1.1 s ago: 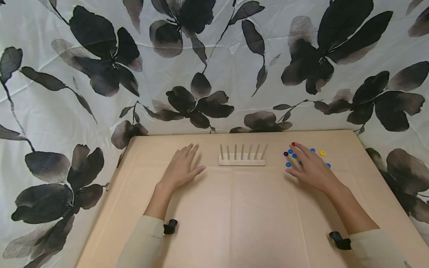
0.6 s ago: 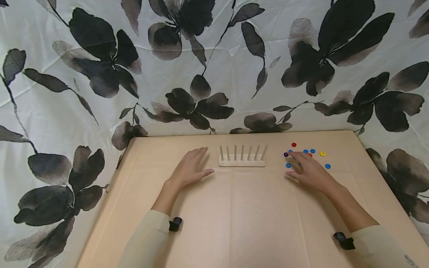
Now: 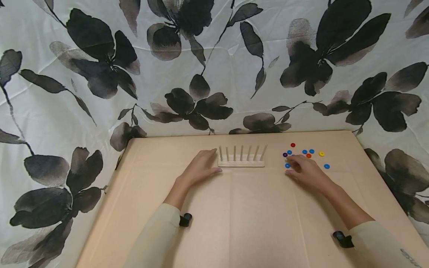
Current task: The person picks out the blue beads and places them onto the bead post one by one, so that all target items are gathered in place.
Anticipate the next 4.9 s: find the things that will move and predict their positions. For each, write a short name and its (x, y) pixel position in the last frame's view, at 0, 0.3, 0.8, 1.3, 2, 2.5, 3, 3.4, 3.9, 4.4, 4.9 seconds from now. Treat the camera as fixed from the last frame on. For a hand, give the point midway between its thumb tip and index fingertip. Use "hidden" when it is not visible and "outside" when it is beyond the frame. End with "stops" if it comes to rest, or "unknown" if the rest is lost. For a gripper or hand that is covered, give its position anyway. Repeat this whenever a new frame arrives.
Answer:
blue bead: (288, 165) (288, 165) (287, 167) (287, 166) (285, 161) (275, 147) (251, 142) (237, 141) (221, 144) (220, 147) (220, 148)
right hand: (286, 166) (287, 167) (287, 168) (287, 168) (285, 162) (274, 149) (250, 143) (235, 143) (219, 145) (218, 148) (219, 149)

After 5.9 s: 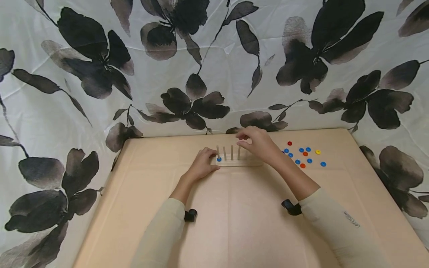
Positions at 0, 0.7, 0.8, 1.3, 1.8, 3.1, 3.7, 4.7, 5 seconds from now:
blue bead: (298, 162) (298, 162) (298, 162) (298, 162) (298, 161) (297, 154) (281, 143) (231, 142) (222, 144)
right hand: (236, 141) (280, 141) (285, 144) (297, 158) (296, 162) (295, 156) (279, 145) (228, 144) (219, 146)

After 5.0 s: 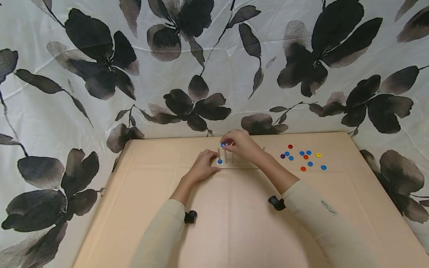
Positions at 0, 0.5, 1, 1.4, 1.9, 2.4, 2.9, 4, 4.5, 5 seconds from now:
blue bead: (223, 144) (219, 148) (219, 149) (220, 160) stops
right hand: (221, 146) (217, 149) (218, 149) (220, 147) (234, 146) (261, 150) (287, 155) (290, 159) (292, 160) (287, 156)

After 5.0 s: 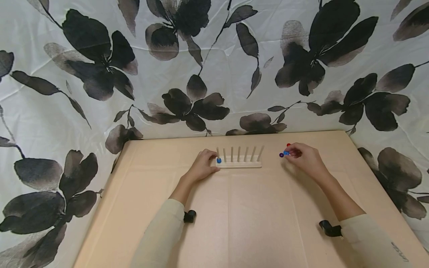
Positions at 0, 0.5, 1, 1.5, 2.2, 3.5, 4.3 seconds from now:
blue bead: (287, 153) (274, 151) (255, 148) (240, 146) (219, 146) (217, 150) (219, 159)
right hand: (286, 155) (273, 153) (253, 149) (238, 147) (217, 147) (216, 150) (228, 147)

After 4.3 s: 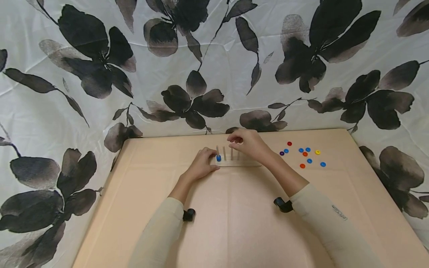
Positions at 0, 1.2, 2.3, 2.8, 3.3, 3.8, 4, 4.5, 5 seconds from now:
blue bead: (286, 150) (286, 150) (285, 147) (286, 149) (290, 149) (284, 144) (279, 142) (260, 137) (236, 140)
right hand: (228, 144) (283, 145) (284, 148) (285, 150) (287, 151) (282, 146) (277, 143) (259, 138) (235, 141)

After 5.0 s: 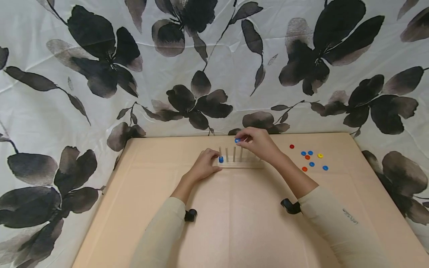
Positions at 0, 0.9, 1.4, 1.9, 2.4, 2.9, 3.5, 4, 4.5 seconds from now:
blue bead: (237, 141) (219, 147) (220, 147) (221, 155) stops
right hand: (236, 142) (217, 148) (218, 148) (221, 146) (234, 140) (266, 137) (303, 144) (323, 161) (325, 172)

